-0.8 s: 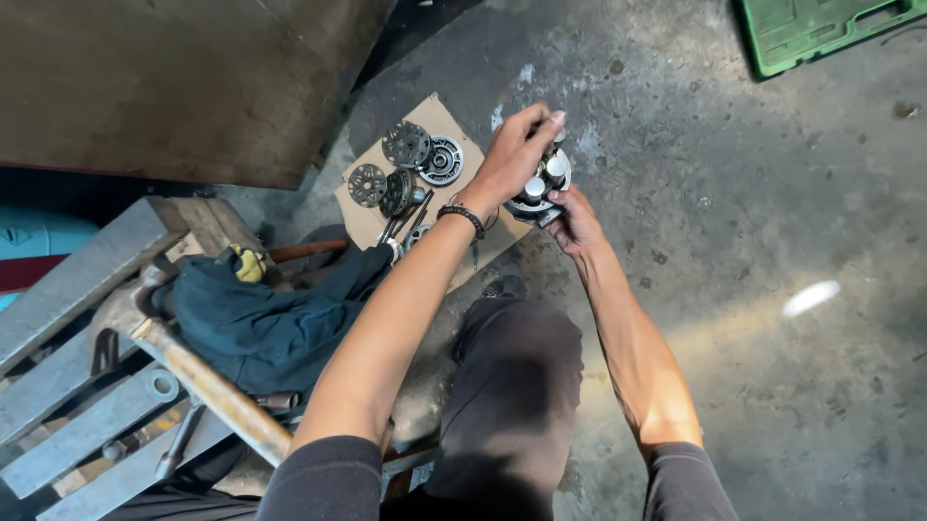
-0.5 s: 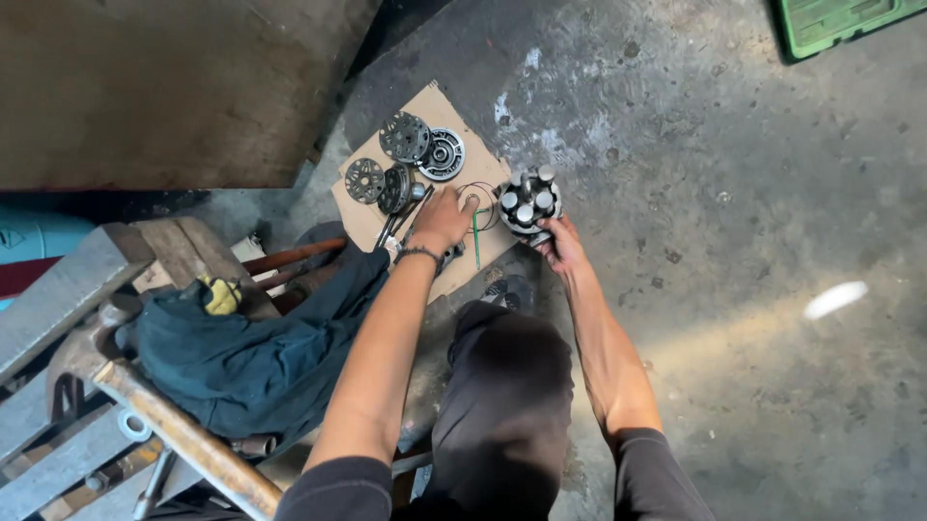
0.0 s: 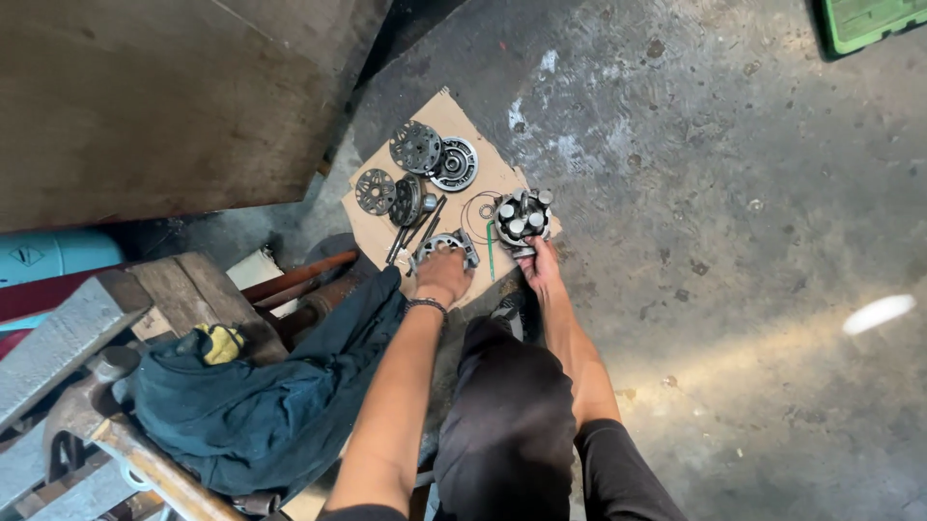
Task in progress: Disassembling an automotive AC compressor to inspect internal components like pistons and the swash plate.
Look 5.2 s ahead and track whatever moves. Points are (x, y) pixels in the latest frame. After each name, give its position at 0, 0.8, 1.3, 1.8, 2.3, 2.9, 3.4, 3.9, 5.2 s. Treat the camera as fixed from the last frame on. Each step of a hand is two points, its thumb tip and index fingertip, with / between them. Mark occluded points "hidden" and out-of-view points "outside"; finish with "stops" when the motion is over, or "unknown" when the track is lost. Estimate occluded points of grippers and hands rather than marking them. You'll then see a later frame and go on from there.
compressor housing with pistons: (521, 220) (514, 214) (511, 212) (495, 195) (546, 405) stops
silver cylinder block with bores: (443, 252) (440, 246) (449, 272) stops
flat metal thrust washer: (135, 475) (135, 475) (135, 475) (135, 475) (135, 475) (135, 475) (469, 268) (385, 240) hidden
left hand: (470, 270)/(460, 261) (466, 269)/(456, 262) (477, 232)/(472, 216) (482, 243)/(480, 221) (480, 224)/(479, 224) (615, 191)/(608, 192) (454, 309)/(452, 280) (389, 289)/(373, 259) (429, 295)/(400, 291)
right hand: (525, 234)/(532, 228) (503, 241)/(510, 249) (489, 249)/(530, 220) (480, 243)/(503, 209) (551, 263)/(552, 259) (662, 279)/(656, 286) (606, 306)/(608, 289) (588, 295)/(587, 277) (494, 233)/(493, 225)

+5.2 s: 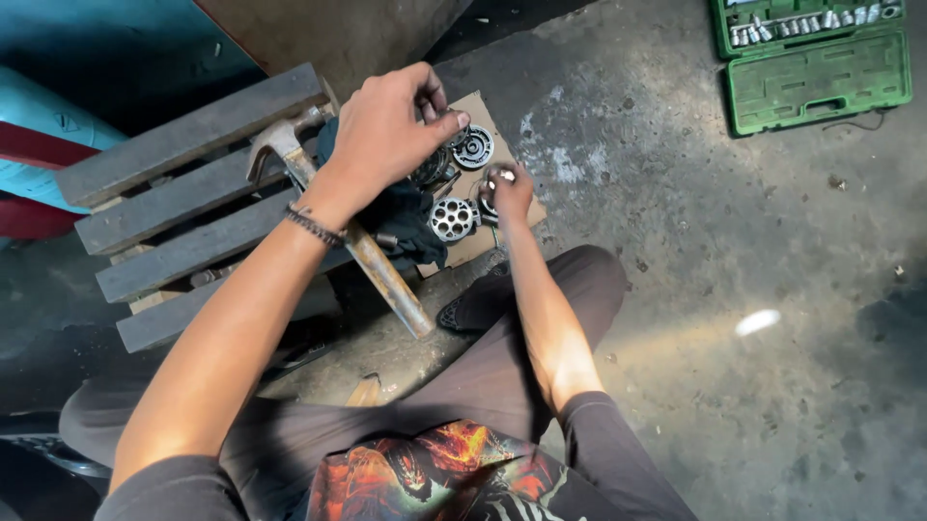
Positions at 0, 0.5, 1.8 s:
left hand: (455, 122)/(433, 119) (444, 175)/(444, 168) (450, 158)/(447, 156)
right hand: (496, 172)/(495, 165) (492, 212)/(494, 213) (500, 217)/(502, 214)

